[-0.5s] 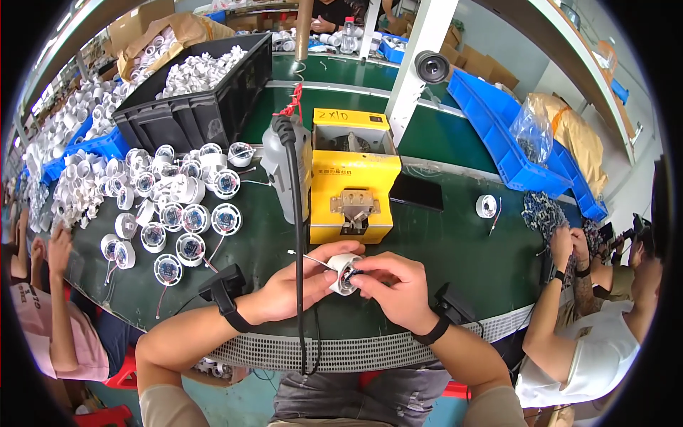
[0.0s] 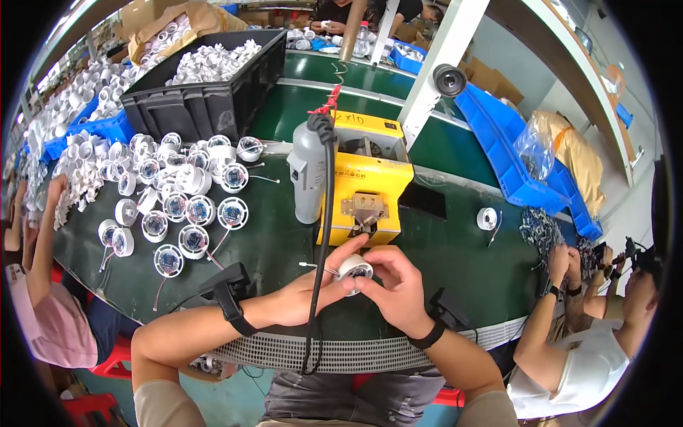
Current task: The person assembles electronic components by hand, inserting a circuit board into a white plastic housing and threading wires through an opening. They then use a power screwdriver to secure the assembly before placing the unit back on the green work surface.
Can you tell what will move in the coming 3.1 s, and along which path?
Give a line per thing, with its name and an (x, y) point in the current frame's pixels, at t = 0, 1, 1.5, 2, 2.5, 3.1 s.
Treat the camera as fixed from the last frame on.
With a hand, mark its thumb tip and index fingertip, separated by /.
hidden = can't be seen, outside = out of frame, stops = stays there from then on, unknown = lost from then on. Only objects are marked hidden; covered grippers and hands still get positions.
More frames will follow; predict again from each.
white round housing with circuit board: (354, 273) (348, 276) (340, 270) stops
grey power screwdriver: (307, 173) (307, 173) (452, 166) (445, 164) (413, 210) (409, 212)
left hand: (353, 283)/(362, 240) (345, 271)/(359, 261) (337, 262)/(350, 252) stops
right hand: (358, 283)/(365, 256) (330, 242)/(356, 200) (413, 170)/(437, 136) (410, 167)/(422, 147) (376, 224)/(390, 187) (356, 238)/(369, 201)

